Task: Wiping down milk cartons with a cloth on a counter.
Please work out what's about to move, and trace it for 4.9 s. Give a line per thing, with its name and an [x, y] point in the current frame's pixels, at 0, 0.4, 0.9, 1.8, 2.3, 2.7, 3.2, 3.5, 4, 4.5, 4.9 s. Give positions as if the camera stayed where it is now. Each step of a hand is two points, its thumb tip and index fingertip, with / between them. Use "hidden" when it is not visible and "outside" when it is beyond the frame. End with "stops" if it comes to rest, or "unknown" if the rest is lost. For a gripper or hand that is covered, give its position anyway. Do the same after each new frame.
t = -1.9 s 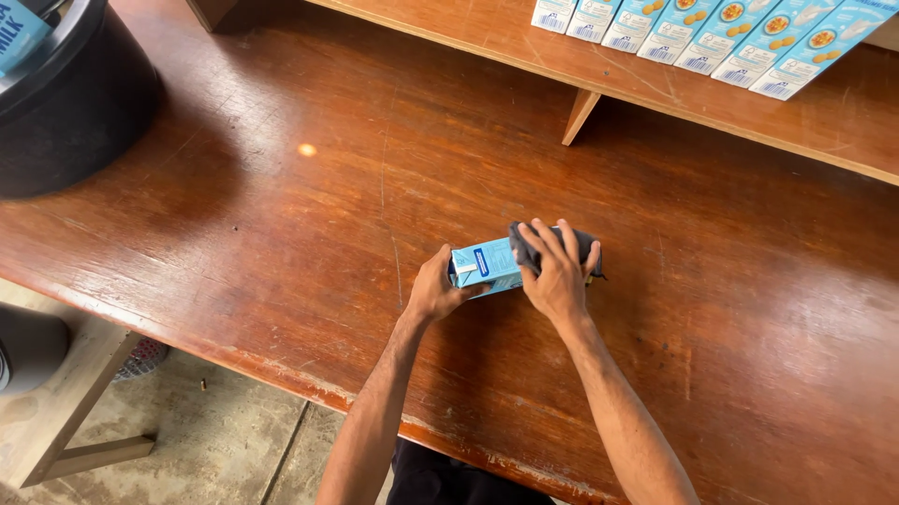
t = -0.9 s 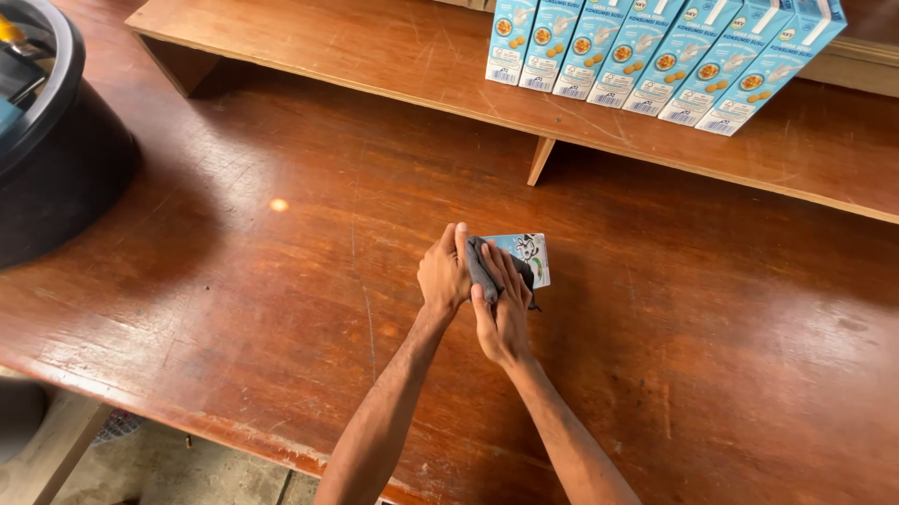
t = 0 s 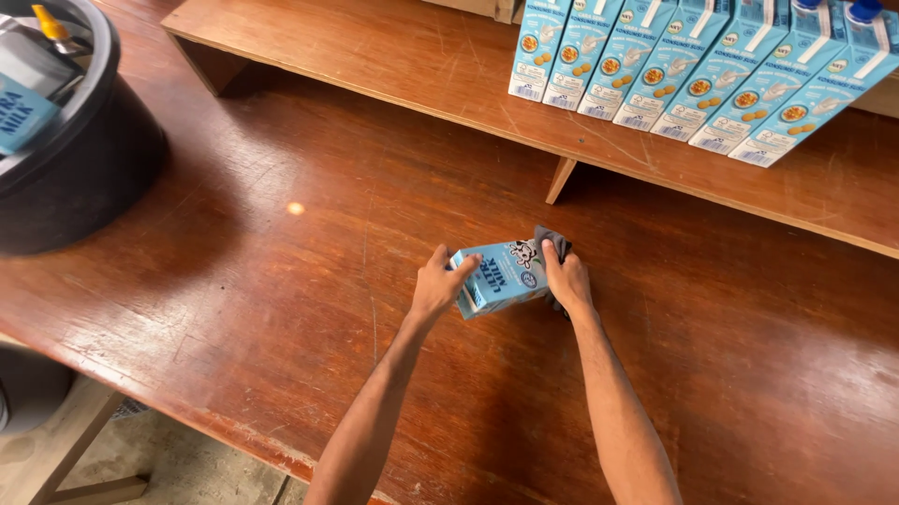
blue Ultra Milk carton: [503, 275] [474, 307] [358, 387] outside outside outside outside outside outside outside outside
dark gray cloth: [553, 252] [544, 276] [415, 326] outside outside outside [57, 481] outside [17, 498] outside outside
left hand: [482, 258]/[463, 262] [434, 314]/[422, 286] [373, 410]/[345, 341] outside outside/[68, 492] outside outside outside outside outside outside
right hand: [542, 241]/[554, 259] [502, 286]/[518, 265] [375, 366]/[379, 288] outside outside outside outside/[65, 488] outside outside outside outside

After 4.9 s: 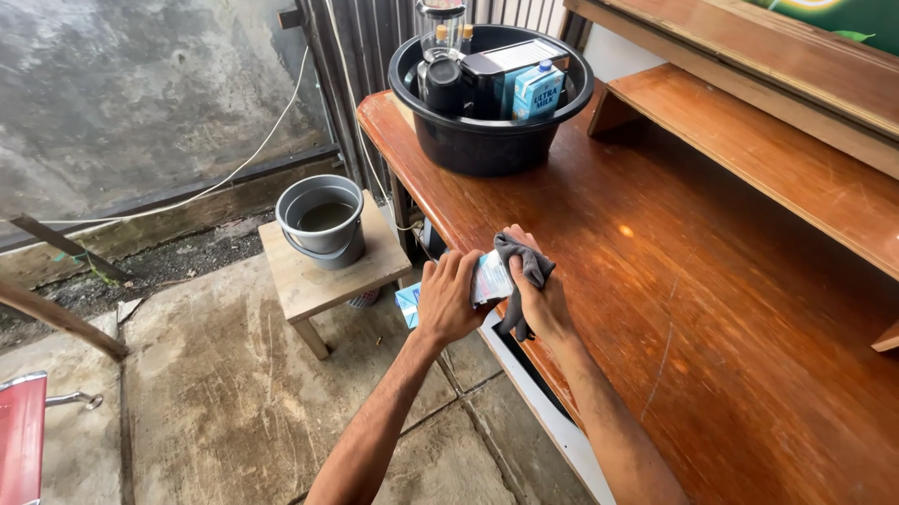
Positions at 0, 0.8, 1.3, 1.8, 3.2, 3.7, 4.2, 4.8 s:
blue Ultra Milk carton: [455, 290] [558, 283] [608, 295] [633, 310] [758, 349] [767, 316] [739, 306] [661, 321]
dark gray cloth: [523, 274] [623, 291] [645, 328] [692, 297] [861, 373] [867, 390] [786, 360] [728, 365]
left hand: [497, 302]/[482, 255] [577, 312]/[555, 254] [627, 287]/[598, 244] [661, 273]/[635, 273] [817, 376]/[822, 312] [781, 362]/[834, 344] [744, 318]/[747, 257] [655, 340]/[638, 255]
right hand: [506, 244]/[516, 223] [630, 250]/[594, 243] [657, 283]/[632, 297] [676, 240]/[658, 257] [801, 359]/[827, 310] [817, 384]/[859, 331] [755, 359]/[789, 317] [706, 353]/[723, 322]

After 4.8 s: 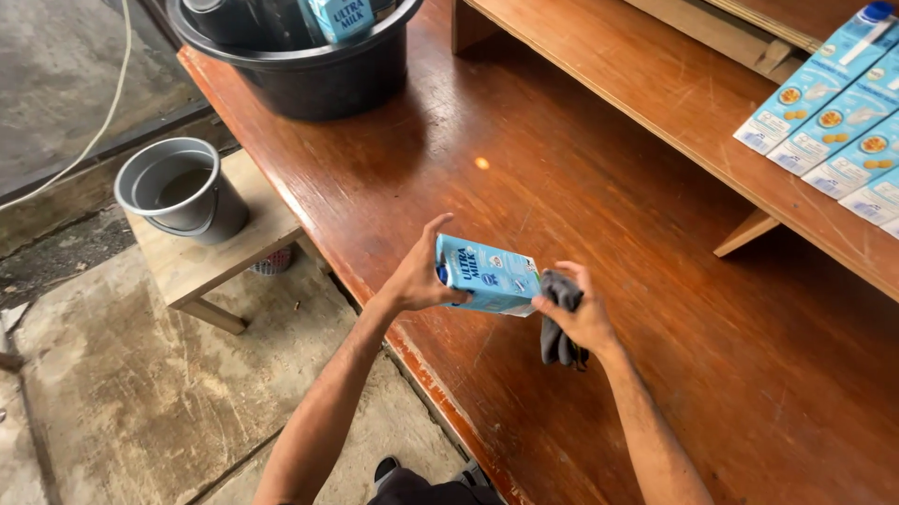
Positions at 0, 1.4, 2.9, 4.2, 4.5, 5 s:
blue Ultra Milk carton: [487, 276] [561, 281] [584, 284] [583, 287] [587, 291] [577, 287]
dark gray cloth: [560, 311] [592, 286] [592, 312] [598, 309] [594, 322] [601, 259]
left hand: [471, 301]/[452, 208] [549, 306]/[562, 227] [579, 305]/[611, 223] [577, 306]/[608, 224] [584, 312]/[620, 233] [581, 303]/[599, 219]
right hand: [538, 302]/[559, 265] [587, 264]/[589, 269] [604, 295]/[598, 296] [606, 289]/[600, 294] [605, 310]/[588, 298] [612, 237]/[603, 227]

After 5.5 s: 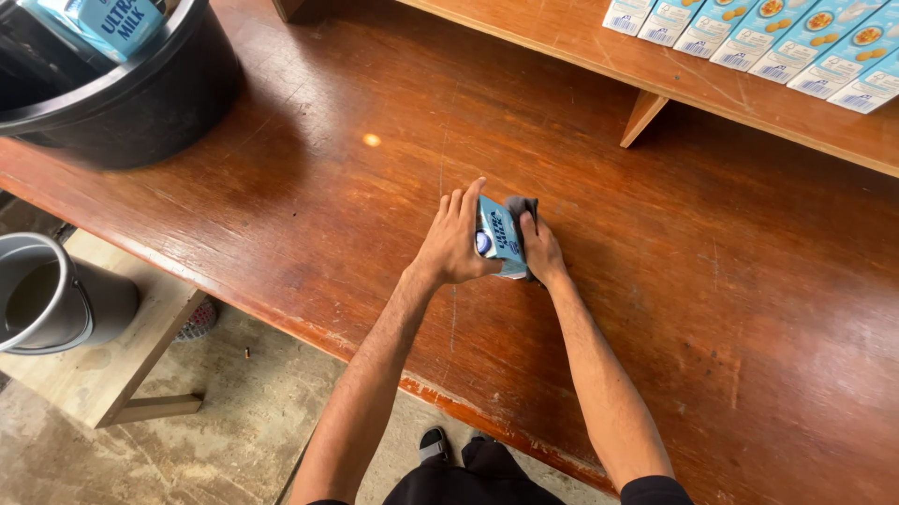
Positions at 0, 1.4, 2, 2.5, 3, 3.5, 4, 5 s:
blue Ultra Milk carton: [499, 240] [457, 274] [382, 293] [334, 234] [336, 236] [409, 276] [467, 267] [474, 267]
dark gray cloth: [523, 220] [579, 238] [375, 197] [420, 230] [438, 254] [449, 193] [468, 219] [478, 237]
left hand: [499, 266]/[483, 177] [409, 216]/[423, 206] [371, 261]/[368, 250] [284, 210]/[299, 219] [292, 201]/[271, 216] [413, 258]/[379, 200] [480, 281]/[449, 223] [491, 268]/[468, 232]
right hand: [523, 209]/[520, 207] [630, 212]/[617, 184] [355, 206]/[360, 183] [406, 233]/[416, 218] [432, 258]/[451, 230] [440, 195]/[432, 162] [459, 223]/[458, 195] [462, 242]/[466, 218]

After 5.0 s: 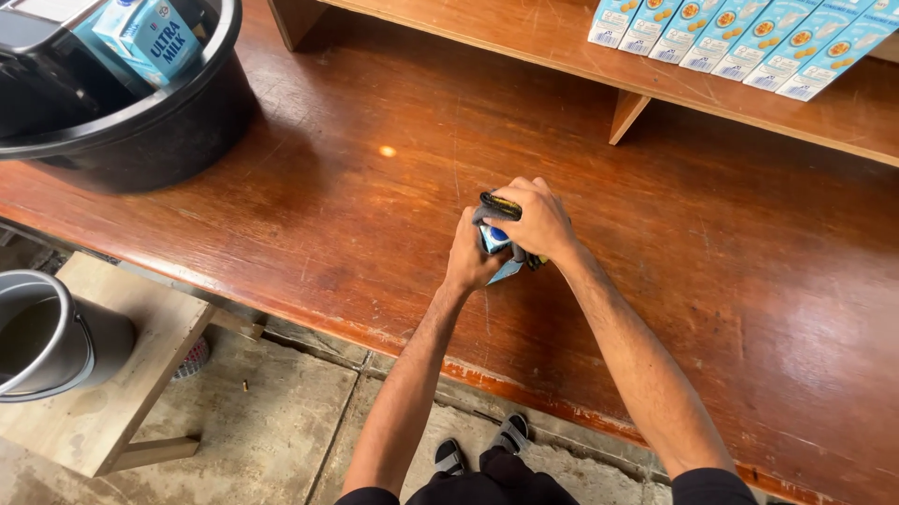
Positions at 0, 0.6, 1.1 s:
dark gray cloth: [503, 217] [554, 235] [543, 286]
right hand: [489, 223]/[490, 201] [544, 206]/[558, 211] [519, 270]/[526, 244]

